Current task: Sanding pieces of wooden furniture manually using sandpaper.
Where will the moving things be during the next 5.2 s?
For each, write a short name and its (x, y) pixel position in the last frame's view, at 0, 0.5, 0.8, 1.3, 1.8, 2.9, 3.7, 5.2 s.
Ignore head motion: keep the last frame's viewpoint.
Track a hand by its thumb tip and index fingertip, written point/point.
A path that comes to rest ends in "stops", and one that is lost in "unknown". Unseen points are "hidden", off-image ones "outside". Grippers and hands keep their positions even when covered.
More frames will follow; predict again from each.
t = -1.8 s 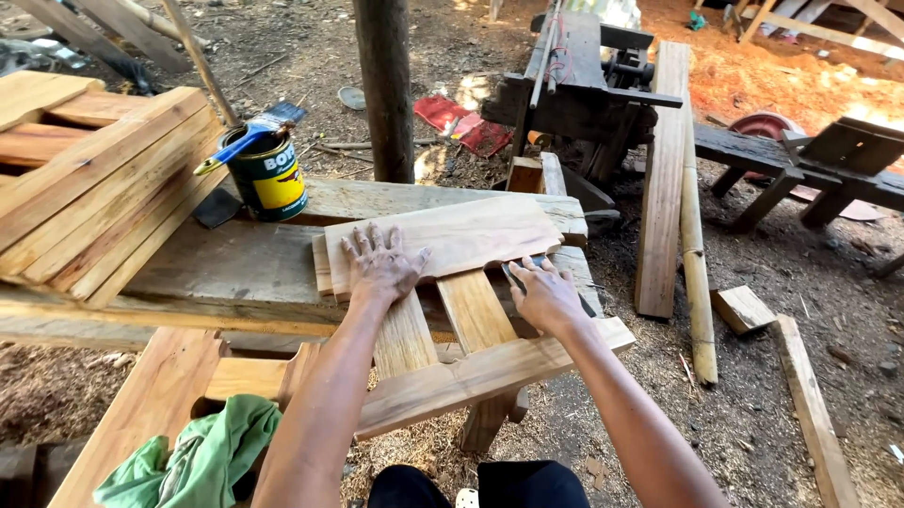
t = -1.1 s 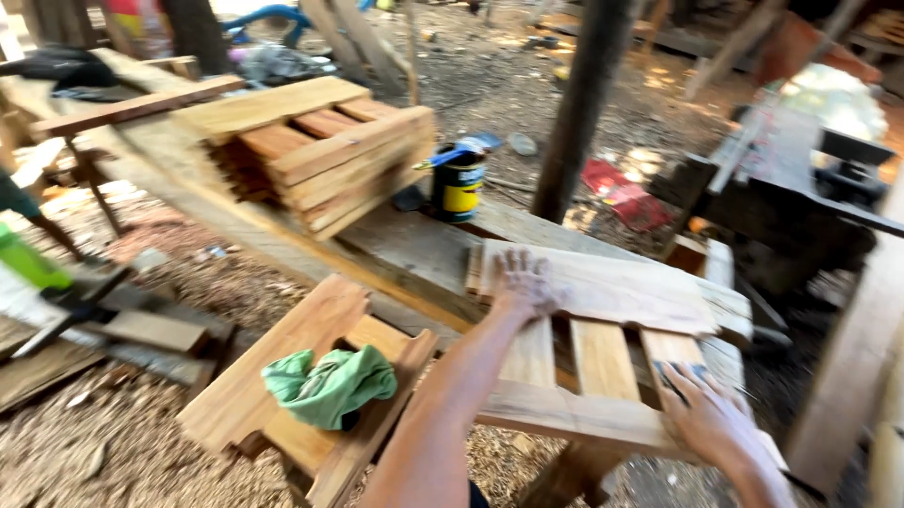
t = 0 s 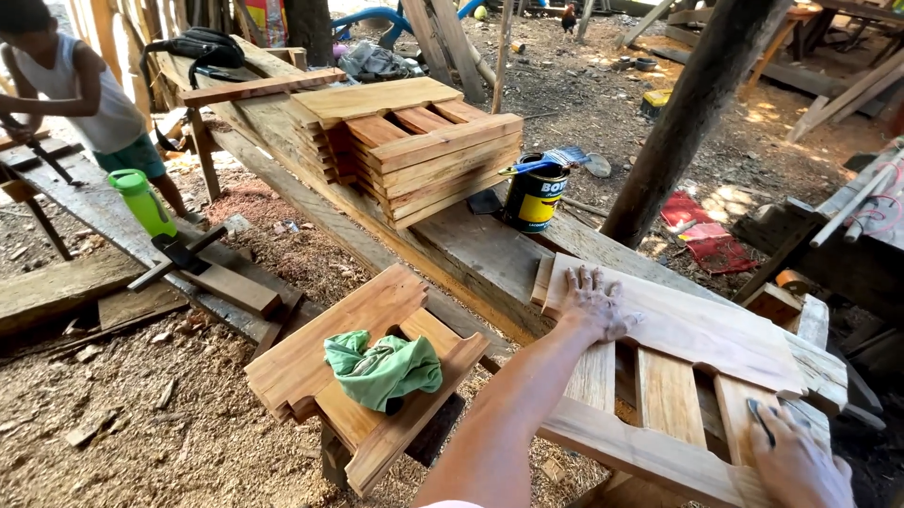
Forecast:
slatted wooden furniture panel: (667, 378) (668, 369) (670, 376) (671, 379) (658, 385) (644, 383) stops
gray sandpaper piece: (766, 421) (771, 416) (776, 419) (768, 420) (754, 426) (767, 451) (774, 431) (756, 428)
right hand: (754, 431)/(770, 410) (757, 415)/(770, 392) (755, 422)/(777, 403) (764, 428)/(769, 408) (738, 429)/(745, 408) (712, 421)/(718, 399) (730, 408)/(728, 391) (700, 396)/(700, 402)

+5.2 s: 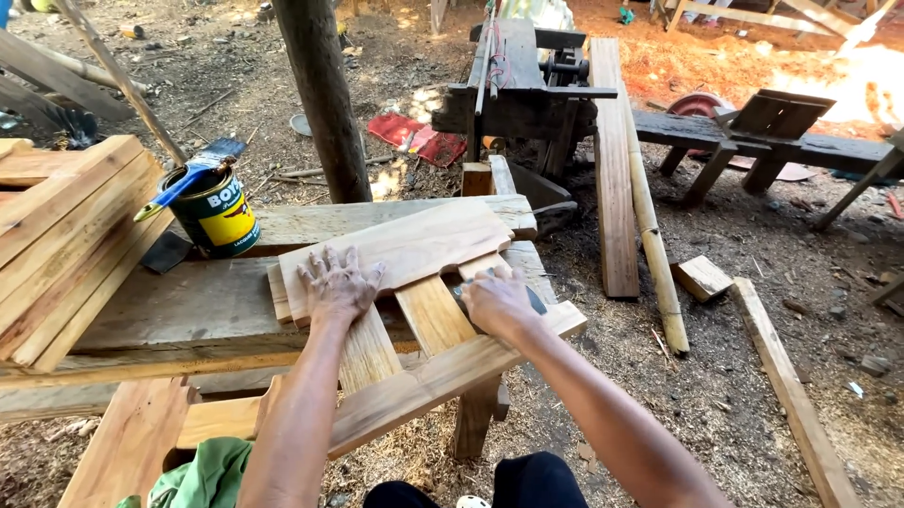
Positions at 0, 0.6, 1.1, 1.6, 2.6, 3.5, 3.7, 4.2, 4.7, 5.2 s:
gray sandpaper piece: (506, 289) (537, 302) (539, 305) (554, 301) (557, 297) (534, 272) (544, 304) (532, 309) (519, 295) (500, 278)
right hand: (463, 295)/(468, 297) (515, 314)/(501, 296) (528, 315)/(524, 319) (539, 307)/(530, 300) (535, 322)/(517, 293) (504, 286)/(490, 271) (524, 325)/(503, 304) (512, 327)/(491, 307) (493, 319)/(478, 296) (481, 302)/(468, 290)

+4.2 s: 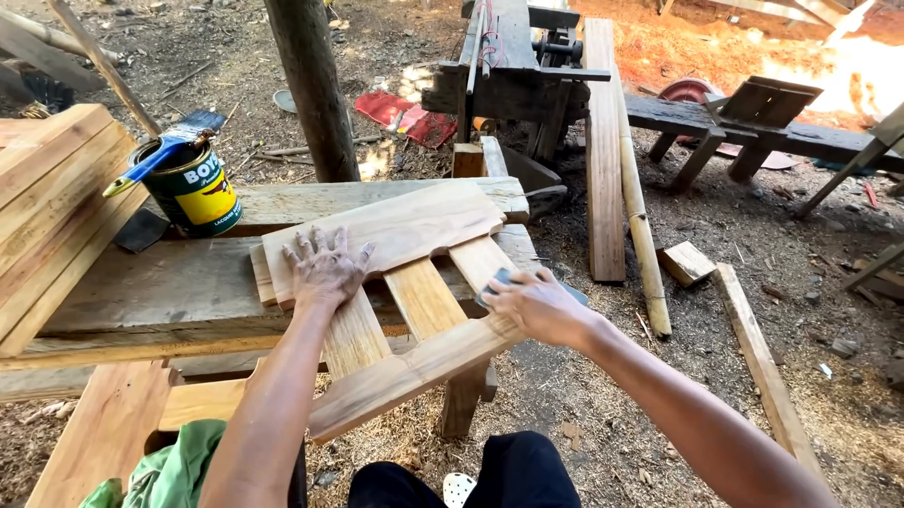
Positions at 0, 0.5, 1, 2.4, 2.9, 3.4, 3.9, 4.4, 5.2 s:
gray sandpaper piece: (523, 288) (510, 274) (491, 257) (516, 294) (458, 275) (475, 297) (453, 273) (466, 285) (421, 279)
left hand: (371, 246)/(339, 224) (370, 246)/(339, 224) (369, 246)/(338, 224) (370, 245)/(339, 222) (370, 250)/(336, 224) (358, 268)/(338, 238) stops
right hand: (503, 306)/(482, 287) (484, 298)/(468, 276) (472, 282)/(458, 270) (481, 328)/(463, 301) (425, 282)/(414, 273) (442, 308)/(434, 312) (409, 278)/(421, 295) (426, 299)/(423, 298) (395, 298)/(388, 286)

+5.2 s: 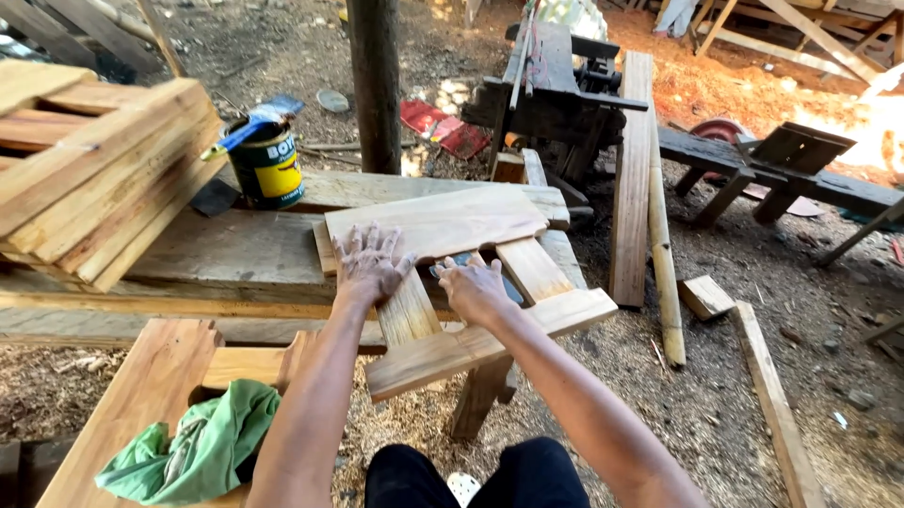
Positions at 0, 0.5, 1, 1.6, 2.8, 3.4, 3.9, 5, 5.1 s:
gray sandpaper piece: (473, 272) (477, 270) (503, 288) (502, 288) (512, 287) (530, 293) (528, 318) (518, 299) (519, 300)
right hand: (447, 287)/(440, 276) (445, 288)/(441, 274) (465, 300)/(457, 285) (459, 297)/(456, 286) (470, 290)/(466, 280) (488, 290)/(489, 300) (501, 327)/(486, 308) (481, 302)/(471, 287) (482, 303)/(468, 285)

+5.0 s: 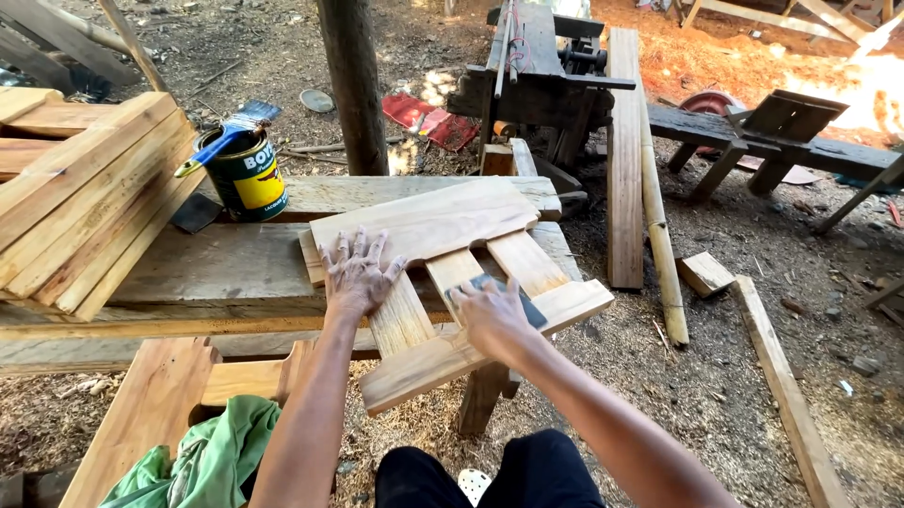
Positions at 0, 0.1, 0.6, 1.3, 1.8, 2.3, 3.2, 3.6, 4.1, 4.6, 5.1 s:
slatted wooden furniture panel: (456, 278) (458, 279) (458, 276) (463, 281) (459, 278) (459, 274) (449, 275) (452, 282) (480, 286) (488, 266) (492, 251)
gray sandpaper piece: (503, 298) (505, 298) (504, 297) (497, 265) (514, 305) (525, 299) (511, 274) (492, 265) (504, 285) (502, 305) (508, 296)
left hand: (405, 259)/(382, 230) (405, 259)/(382, 231) (405, 257)/(382, 227) (402, 260)/(380, 232) (404, 259)/(381, 229) (404, 256)/(382, 226) (400, 254)/(378, 227) (327, 295)/(332, 277) (407, 360)/(391, 338) (425, 308)/(378, 286) (411, 240)/(380, 228)
right hand: (466, 303)/(456, 289) (467, 304)/(453, 286) (468, 307)/(449, 288) (463, 278)/(461, 292) (492, 317)/(468, 307) (507, 306)/(476, 293) (485, 286)/(463, 273) (464, 270)/(446, 259) (485, 297)/(469, 273) (495, 330)/(476, 316) (493, 315)/(472, 304)

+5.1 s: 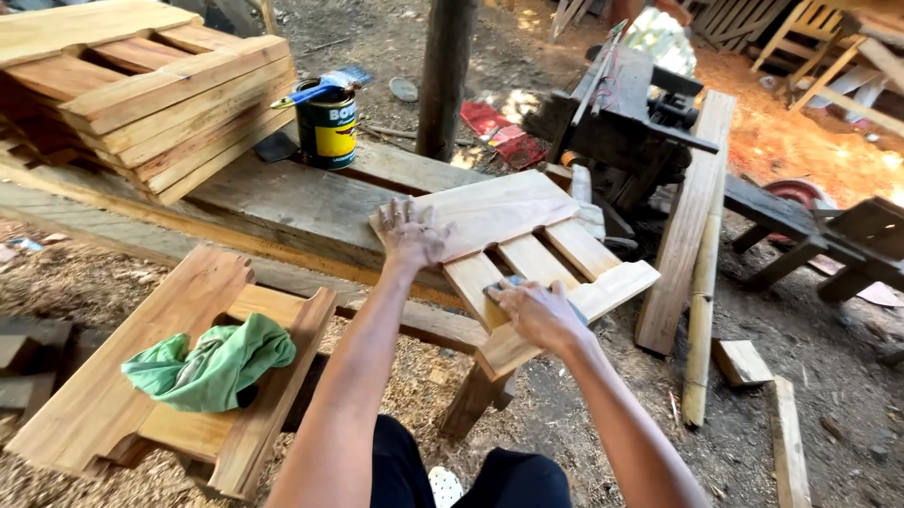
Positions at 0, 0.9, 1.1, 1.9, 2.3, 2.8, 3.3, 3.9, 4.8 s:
gray sandpaper piece: (525, 295) (510, 269) (518, 286) (521, 271) (524, 270) (532, 289) (536, 289) (515, 276) (520, 285)
right hand: (506, 308)/(490, 293) (507, 285)/(481, 273) (508, 281)/(482, 272) (510, 280)/(481, 265) (514, 289)/(481, 269) (531, 308)/(490, 286) (499, 278)/(475, 264) (497, 303)/(476, 281) (495, 293)/(463, 277)

